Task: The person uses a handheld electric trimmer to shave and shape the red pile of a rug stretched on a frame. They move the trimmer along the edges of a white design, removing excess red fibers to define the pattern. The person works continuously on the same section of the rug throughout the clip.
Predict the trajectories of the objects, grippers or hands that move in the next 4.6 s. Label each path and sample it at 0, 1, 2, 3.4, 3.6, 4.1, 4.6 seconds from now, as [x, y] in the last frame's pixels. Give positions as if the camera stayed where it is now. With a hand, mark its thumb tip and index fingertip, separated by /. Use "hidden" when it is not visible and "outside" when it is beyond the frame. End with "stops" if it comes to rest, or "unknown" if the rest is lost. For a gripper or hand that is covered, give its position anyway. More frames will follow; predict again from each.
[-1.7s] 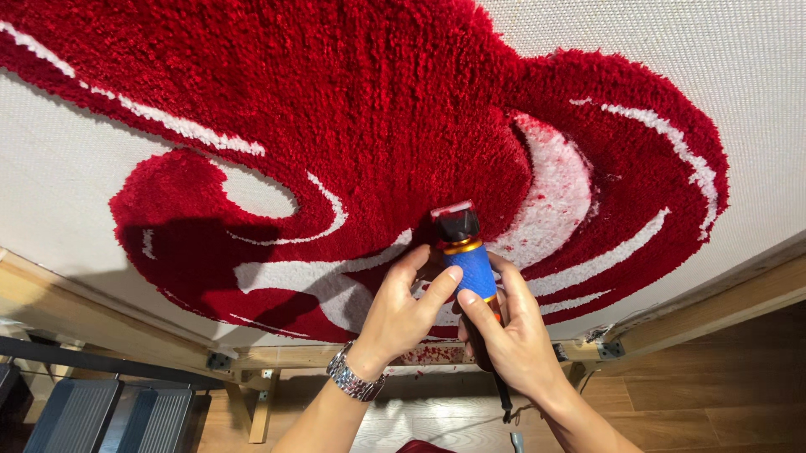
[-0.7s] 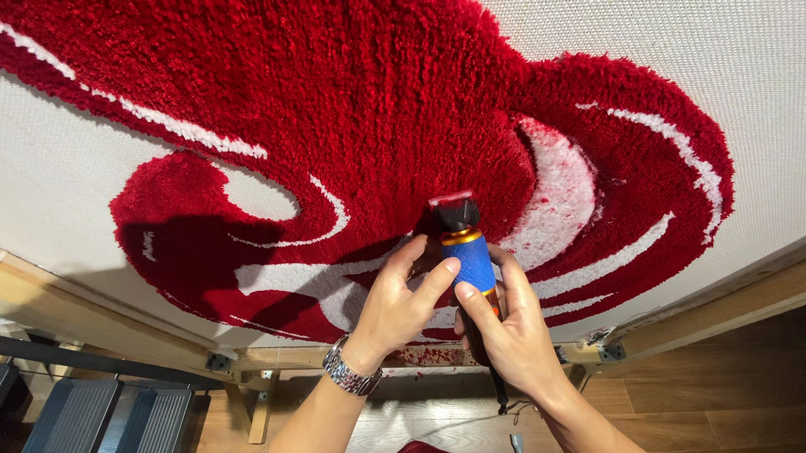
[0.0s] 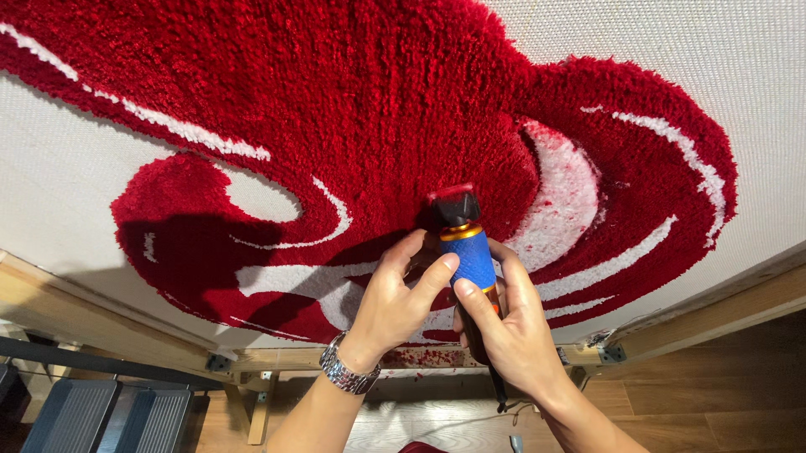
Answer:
electric trimmer with blue grip: [470, 263] [471, 266] [452, 277] [450, 281] [448, 276] [445, 270] [442, 264]
left hand: [448, 263]/[426, 234] [448, 266]/[427, 234] [432, 270]/[432, 251] [429, 274]/[438, 254] [427, 270]/[439, 249] [423, 263]/[433, 246] [420, 255]/[432, 245]
right hand: [460, 285]/[470, 245] [461, 291]/[471, 248] [442, 297]/[454, 259] [443, 301]/[451, 266] [440, 297]/[451, 260] [436, 291]/[446, 253] [432, 287]/[443, 246]

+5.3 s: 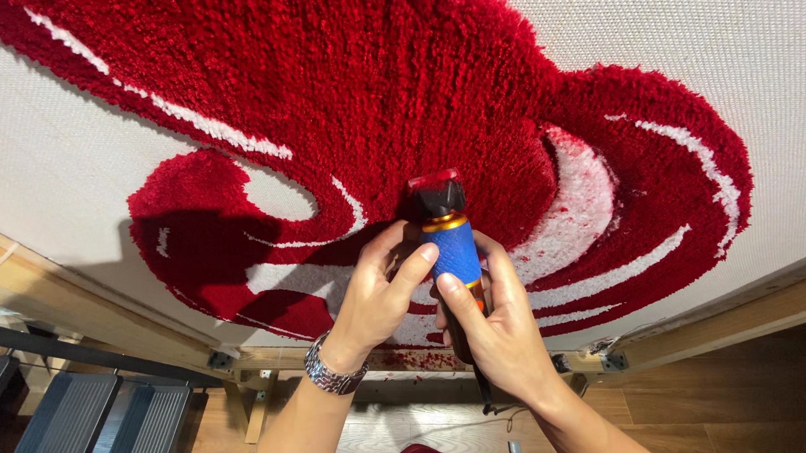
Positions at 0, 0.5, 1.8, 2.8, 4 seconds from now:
electric trimmer with blue grip: [453, 257] [487, 284] [488, 246] [520, 264] [516, 241]
left hand: [431, 248]/[438, 245] [467, 274]/[462, 254] [461, 237]/[441, 208] [495, 257]/[468, 229] [487, 232]/[466, 201]
right hand: [443, 280]/[453, 237] [479, 303]/[488, 261] [480, 267]/[488, 226] [515, 283]/[521, 243] [511, 260]/[516, 218]

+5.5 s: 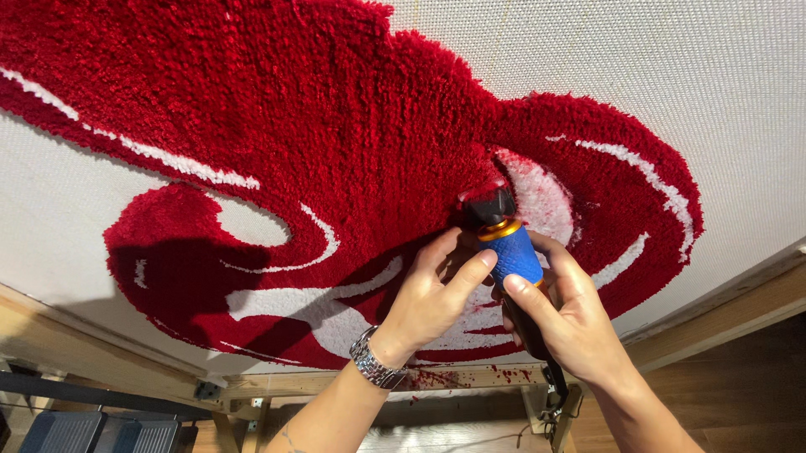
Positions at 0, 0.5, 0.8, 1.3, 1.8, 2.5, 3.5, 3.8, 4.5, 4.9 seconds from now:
electric trimmer with blue grip: [514, 259] [506, 253] [526, 272] [524, 266] [520, 262] [516, 252] [508, 239] [502, 232] [481, 220] [524, 240]
left hand: [487, 256]/[464, 231] [480, 249]/[486, 223] [499, 269]/[511, 243] [497, 262]/[507, 238] [493, 259]/[506, 230] [489, 249]/[500, 222] [474, 235]/[488, 211] [467, 228]/[480, 202] [438, 212]/[460, 191] [502, 257]/[502, 285]
right hand: [510, 281]/[512, 237] [501, 277]/[505, 229] [524, 295]/[518, 263] [522, 288]/[517, 253] [519, 284]/[516, 246] [516, 277]/[513, 238] [504, 266]/[502, 220] [500, 263]/[496, 211] [483, 253]/[477, 196] [528, 275]/[519, 215]

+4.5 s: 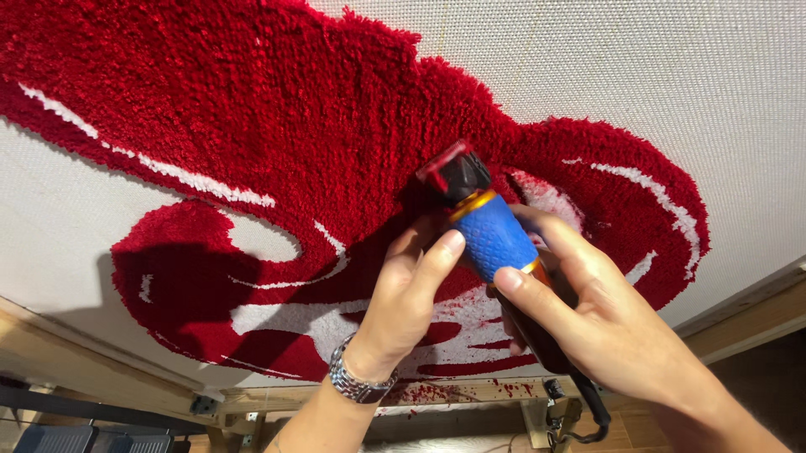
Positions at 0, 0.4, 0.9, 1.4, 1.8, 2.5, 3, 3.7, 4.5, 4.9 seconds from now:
electric trimmer with blue grip: [499, 242] [541, 262] [540, 248] [518, 226] [543, 244] [569, 224] [556, 215] [532, 201] [562, 209] [566, 203]
left hand: [457, 234]/[477, 212] [520, 279]/[518, 306] [522, 262]/[553, 276] [497, 245]/[537, 252] [520, 261]/[547, 264] [547, 239]/[547, 277] [536, 233]/[559, 264] [504, 219]/[543, 229] [537, 232]/[496, 277] [543, 221]/[586, 225]
right hand: [502, 275]/[494, 217] [546, 298]/[534, 236] [543, 281]/[527, 212] [519, 265]/[512, 181] [547, 285]/[537, 205] [575, 257]/[550, 191] [563, 249]/[538, 182] [536, 236]/[511, 172] [570, 249]/[538, 197] [571, 236]/[529, 193]

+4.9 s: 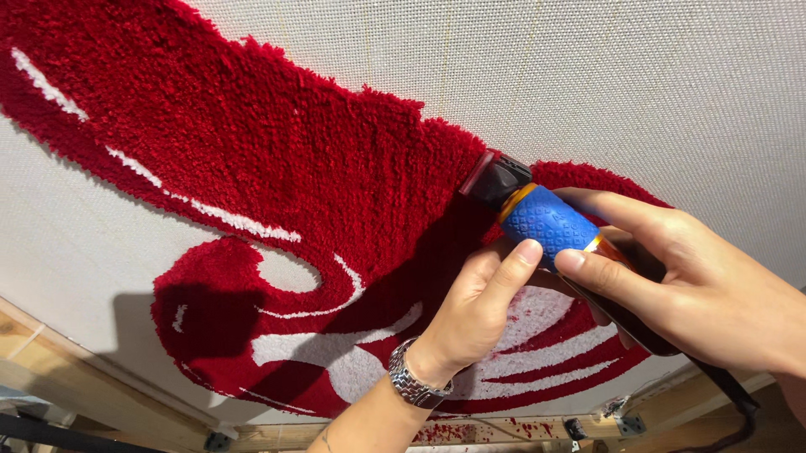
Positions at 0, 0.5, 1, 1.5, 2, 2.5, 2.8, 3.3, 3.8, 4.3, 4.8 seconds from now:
electric trimmer with blue grip: [554, 229] [530, 219] [512, 213] [532, 226] [522, 222] [507, 215] [506, 216] [539, 260] [531, 257] [513, 251] [502, 249]
left hand: [534, 245]/[574, 248] [510, 237]/[550, 236] [489, 229]/[530, 221] [509, 244]/[543, 262] [499, 238]/[536, 247] [483, 234]/[526, 233] [481, 235]/[522, 230] [518, 271]/[552, 283] [510, 271]/[547, 279] [493, 268]/[528, 279] [481, 264]/[521, 273]
right hand: [559, 258]/[522, 222] [534, 249]/[513, 238] [513, 240]/[503, 237] [535, 263]/[538, 265] [521, 255]/[501, 229] [505, 249]/[507, 248] [505, 249]/[499, 244] [538, 290]/[516, 248] [530, 291]/[504, 239] [512, 285]/[494, 216] [500, 282]/[479, 222]

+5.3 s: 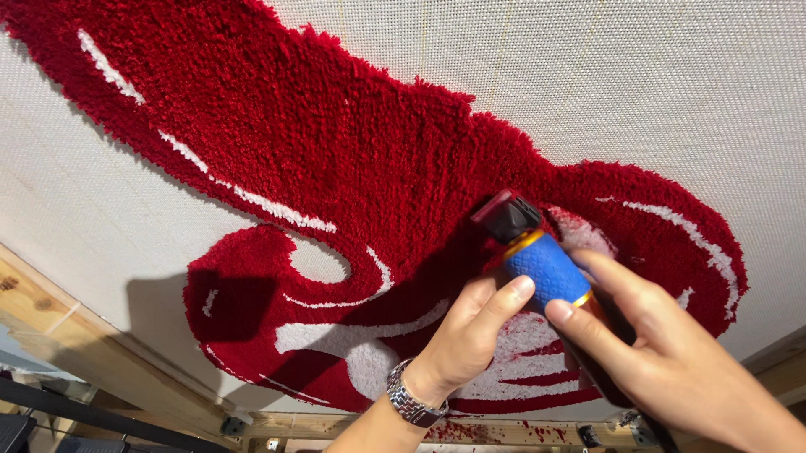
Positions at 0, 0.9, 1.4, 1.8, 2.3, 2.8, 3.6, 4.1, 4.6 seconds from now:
electric trimmer with blue grip: [549, 274] [489, 312] [482, 303] [479, 298] [477, 289] [508, 319] [470, 333] [440, 325] [437, 320]
left hand: [529, 281]/[563, 283] [481, 306]/[492, 366] [475, 298]/[492, 340] [469, 293]/[486, 333] [467, 284]/[500, 317] [480, 331]/[464, 314] [468, 333]/[477, 336] [437, 319]/[437, 327] [433, 313]/[432, 322]
right hand: [547, 307]/[532, 284] [494, 330]/[489, 291] [487, 322]/[482, 280] [483, 315]/[480, 273] [482, 306]/[478, 263] [499, 355]/[517, 289] [475, 339]/[457, 334] [447, 326]/[428, 334] [445, 321]/[426, 322]

